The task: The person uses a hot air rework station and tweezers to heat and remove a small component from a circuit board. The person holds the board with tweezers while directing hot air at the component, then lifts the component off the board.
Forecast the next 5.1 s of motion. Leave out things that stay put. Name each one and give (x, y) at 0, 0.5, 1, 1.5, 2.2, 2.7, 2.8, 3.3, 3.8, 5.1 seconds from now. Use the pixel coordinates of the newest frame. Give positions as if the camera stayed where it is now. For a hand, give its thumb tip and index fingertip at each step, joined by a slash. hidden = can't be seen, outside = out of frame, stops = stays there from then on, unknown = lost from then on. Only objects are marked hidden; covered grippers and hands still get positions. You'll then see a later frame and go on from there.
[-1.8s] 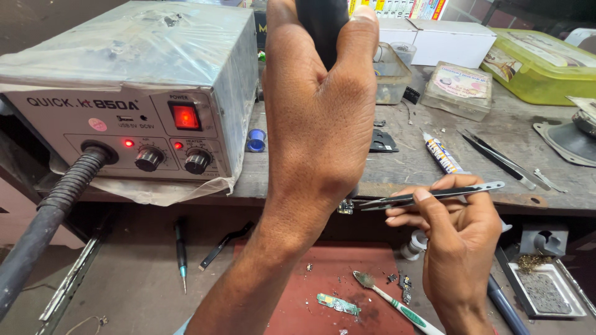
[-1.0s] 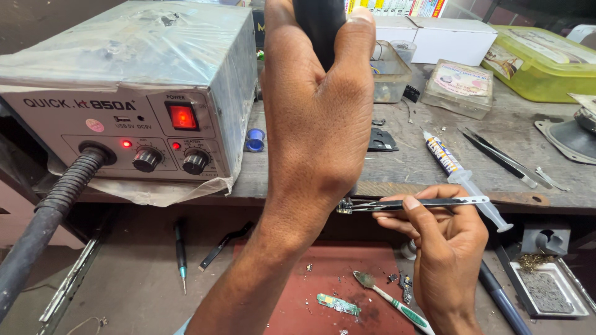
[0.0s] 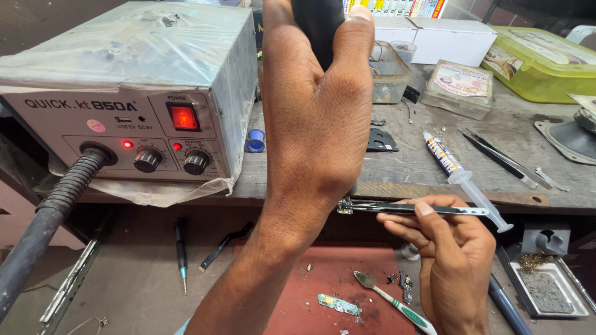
left hand: (358, 18)/(344, 35) (357, 29)/(344, 44) (359, 20)/(345, 39) (358, 25)/(345, 39) (362, 21)/(345, 38) (358, 25)/(344, 43) (361, 17)/(347, 39) (361, 21)/(344, 38) (358, 18)/(343, 41) (360, 23)/(339, 48)
right hand: (426, 206)/(414, 204) (425, 208)/(421, 198) (428, 207)/(424, 199) (429, 208)/(426, 200) (431, 208)/(427, 199) (428, 209)/(426, 200) (428, 209)/(425, 201) (429, 210)/(427, 199) (432, 208)/(430, 200) (431, 213)/(432, 199)

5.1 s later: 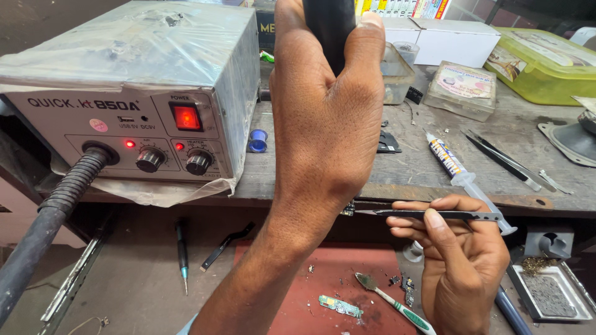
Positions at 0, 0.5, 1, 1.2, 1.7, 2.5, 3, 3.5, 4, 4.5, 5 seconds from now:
left hand: (370, 22)/(347, 47) (364, 25)/(350, 42) (370, 22)/(353, 36) (371, 24)/(353, 41) (369, 28)/(351, 49) (371, 24)/(352, 48) (369, 26)/(351, 44) (361, 30)/(347, 47) (360, 17)/(345, 42) stops

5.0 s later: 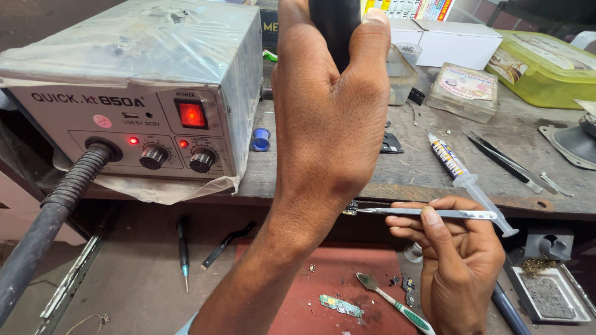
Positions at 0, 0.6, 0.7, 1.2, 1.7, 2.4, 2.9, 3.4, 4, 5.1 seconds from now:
black hot air gun handpiece: (335, 28) (321, 22) (318, 21) (303, 14) (278, 12) (268, 12) (270, 11) (267, 9) (255, 1) (247, 7)
straight metal tweezers: (425, 212) (432, 214) (434, 214) (430, 213) (428, 211) (443, 213) (446, 231) (440, 228) (445, 220) (426, 195)
left hand: (373, 21)/(358, 38) (361, 11)/(341, 42) (353, 18)/(339, 40) (341, 6)/(332, 23) outside/(310, 9) outside/(304, 11) outside/(305, 8) outside/(305, 2) outside outside
right hand: (432, 212)/(432, 200) (443, 212)/(441, 203) (444, 213)/(443, 203) (437, 213)/(437, 199) (436, 211)/(442, 201) (449, 209)/(450, 202) (444, 229)/(450, 220) (412, 219)/(433, 208) (410, 213)/(417, 203) (399, 195)/(411, 185)

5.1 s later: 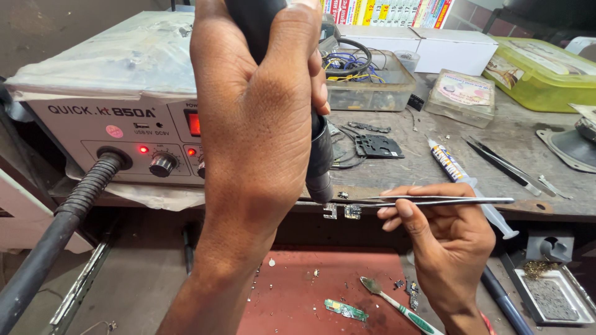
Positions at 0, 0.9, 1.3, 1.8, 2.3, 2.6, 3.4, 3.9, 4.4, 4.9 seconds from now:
black hot air gun handpiece: (255, 22) (276, 41) (280, 44) (315, 156) (313, 158) (313, 158) (317, 160) stops
straight metal tweezers: (431, 200) (410, 214) (408, 214) (406, 214) (406, 214) (404, 215) (403, 215) (400, 214) stops
left hand: (305, 2)/(295, 12) (324, 11)/(309, 80) (323, 13)/(317, 86) (311, 13)/(315, 75) (308, 16)/(310, 79) (307, 20)/(308, 80) (312, 24)/(316, 85) (313, 29)/(320, 90) (314, 20)/(318, 84) (319, 22)/(323, 82)
right hand: (404, 201)/(416, 191) (388, 216)/(389, 208) (388, 216)/(390, 206) (389, 217)/(396, 204) (389, 215)/(397, 209) (386, 216)/(396, 211) (385, 215)/(393, 211) stops

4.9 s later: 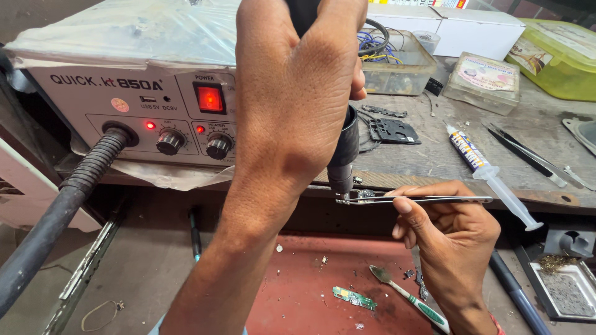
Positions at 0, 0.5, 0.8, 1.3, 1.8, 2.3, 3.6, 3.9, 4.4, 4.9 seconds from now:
left hand: outside/(356, 52) outside/(359, 59) outside/(361, 59) outside/(351, 58) outside/(348, 62) outside/(359, 59) outside/(358, 56) outside/(357, 60) outside/(359, 61) outside/(353, 64)

